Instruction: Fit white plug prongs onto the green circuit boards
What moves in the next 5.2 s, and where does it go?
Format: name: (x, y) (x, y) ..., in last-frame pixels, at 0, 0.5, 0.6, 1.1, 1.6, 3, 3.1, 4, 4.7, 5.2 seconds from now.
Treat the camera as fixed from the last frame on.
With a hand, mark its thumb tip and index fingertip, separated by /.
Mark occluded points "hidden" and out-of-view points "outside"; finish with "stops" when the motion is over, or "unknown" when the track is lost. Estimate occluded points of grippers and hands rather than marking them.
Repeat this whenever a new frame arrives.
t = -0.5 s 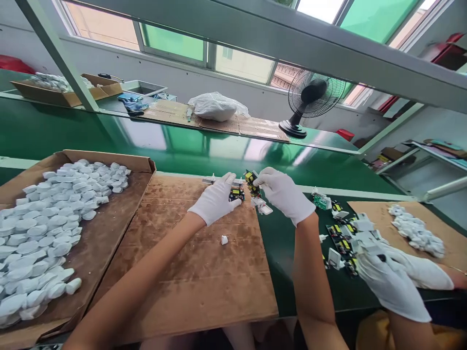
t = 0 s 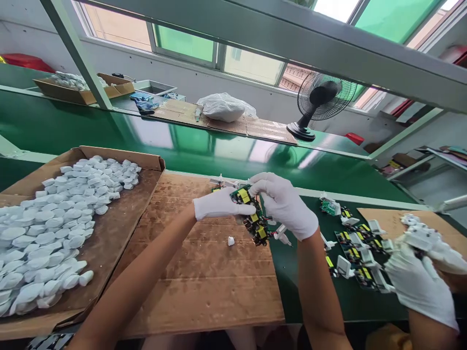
green circuit board with white plug: (242, 197) (232, 178) (233, 177) (230, 175) hidden (202, 220) stops
green circuit board with yellow transformer: (253, 220) (246, 189) (248, 188) (245, 184) (245, 190) (239, 190) (240, 198) (242, 190) (232, 205) (226, 213)
green circuit board with yellow transformer: (260, 234) (256, 195) (260, 193) (255, 190) (257, 192) (252, 195) (249, 201) (255, 190) (245, 202) (245, 206)
short strip of circuit boards: hidden hidden hidden (308, 210) (308, 210) (308, 210) (308, 210) (308, 210) (308, 210) (297, 210)
left hand: (256, 211)/(253, 206) (248, 183)/(246, 182) (247, 181)/(246, 181) (245, 178)/(243, 178) (240, 201)/(240, 180) (238, 208)/(238, 174) (239, 203)/(243, 187) (239, 198)/(246, 186) (232, 217)/(227, 203) (231, 198)/(223, 193)
right hand: (263, 191)/(251, 197) (246, 203)/(252, 169) (247, 201)/(255, 168) (243, 201)/(254, 183) (255, 199)/(253, 175) (245, 202)/(245, 176) (243, 204)/(240, 179) (244, 199)/(245, 168) (246, 204)/(241, 186) (289, 206)/(294, 201)

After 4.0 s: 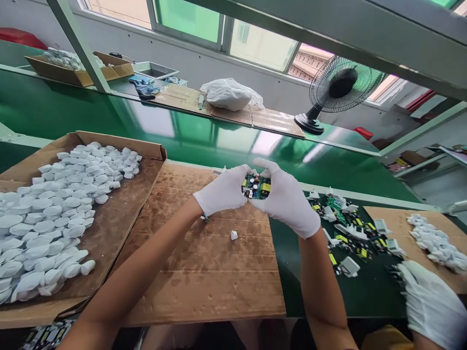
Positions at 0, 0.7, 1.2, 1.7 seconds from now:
green circuit board with yellow transformer: (250, 186) (237, 200) (231, 208) (231, 208)
green circuit board with yellow transformer: (264, 187) (251, 198) (251, 202) (251, 202)
short strip of circuit boards: (319, 209) (319, 209) (304, 207) hidden
left hand: (246, 193)/(253, 181) (237, 212)/(231, 197) (237, 193)/(227, 187) (230, 189)/(225, 183)
right hand: (251, 195)/(254, 161) (251, 200)/(246, 180) (294, 202)/(299, 197) unknown

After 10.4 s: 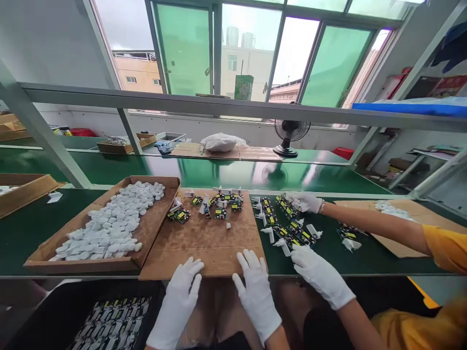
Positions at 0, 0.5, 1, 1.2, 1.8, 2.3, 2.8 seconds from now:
green circuit board with white plug: (205, 209) (205, 209) (205, 209) (205, 209) (207, 209) (209, 209) (214, 214)
left hand: (199, 277)/(205, 264) (192, 284)/(197, 267) (191, 281)/(195, 264) (191, 267)/(194, 255) (210, 203)/(203, 207) (207, 202)/(211, 204) (212, 204)/(218, 204)
right hand: (238, 274)/(237, 254) (241, 279)/(243, 263) (238, 249)/(237, 237) (225, 227)/(221, 218) (224, 225)/(220, 218) (234, 192)/(230, 193) (227, 202)/(223, 202)

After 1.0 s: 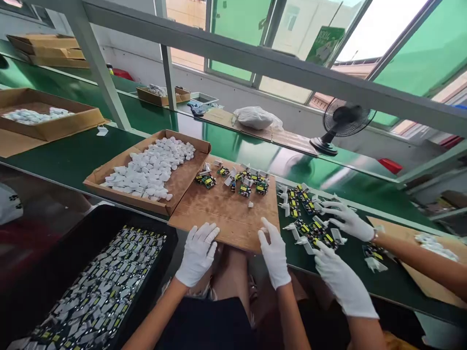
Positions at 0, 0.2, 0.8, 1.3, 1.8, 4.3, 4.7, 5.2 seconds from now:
green circuit board with white plug: (232, 185) (232, 185) (235, 184) (238, 184) (243, 190) (243, 195) (243, 199) (244, 199)
small white pad: (250, 204) (251, 204) hidden hidden hidden (241, 196) (242, 200) (243, 199)
left hand: (213, 242)/(219, 229) (215, 231)/(220, 222) (241, 178)/(232, 181) (239, 177)/(242, 180) (244, 181)/(249, 183) (243, 179)/(246, 188) (244, 182)/(247, 191) (244, 183)/(248, 190)
right hand: (261, 231)/(262, 219) (250, 206)/(248, 197) (249, 203)/(247, 196) (271, 175)/(265, 175) (261, 183)/(256, 182) (240, 193)/(240, 191) (243, 191)/(242, 198) (248, 188)/(246, 199)

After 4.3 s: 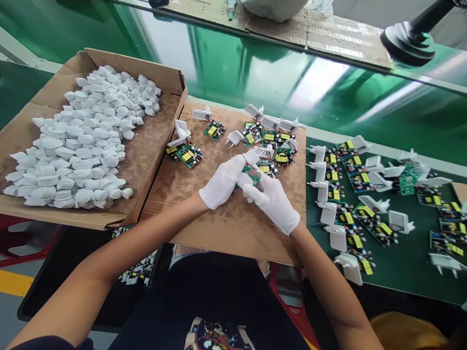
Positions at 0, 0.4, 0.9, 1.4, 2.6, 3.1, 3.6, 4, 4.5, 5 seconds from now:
small white pad: (244, 180) (247, 186) (249, 185) (248, 183) (246, 183) (246, 178) (255, 172) stops
left hand: (245, 157)/(253, 169) (249, 162)/(256, 173) (248, 163)/(257, 170) (246, 162)/(253, 171) (245, 158)/(250, 171) (243, 151)/(245, 172) (263, 179)/(254, 168) (259, 171)/(257, 165) (253, 168)/(257, 163) (253, 165)/(259, 165)
right hand: (241, 185)/(242, 173) (248, 179)/(246, 185) (256, 174)/(253, 190) (256, 171)/(248, 181) (249, 178)/(242, 167) (240, 188)/(247, 160) (249, 183)/(261, 159) (246, 183)/(259, 160) stops

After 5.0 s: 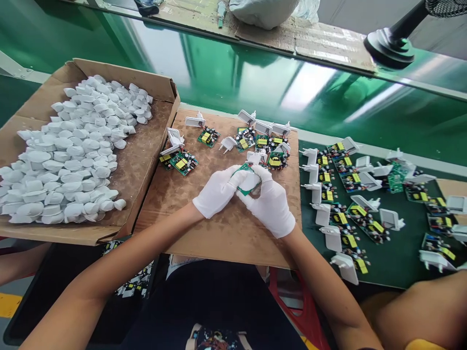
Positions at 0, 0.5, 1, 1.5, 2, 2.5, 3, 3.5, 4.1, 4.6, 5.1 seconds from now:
left hand: (246, 171)/(252, 170) (243, 167)/(244, 183) (243, 168)/(243, 183) (242, 167)/(241, 183) (245, 170)/(247, 177) (244, 169)/(246, 177) (245, 170)/(246, 176) (244, 170)/(246, 177) (245, 169)/(247, 177) (250, 170)/(249, 176) (241, 164)/(244, 184)

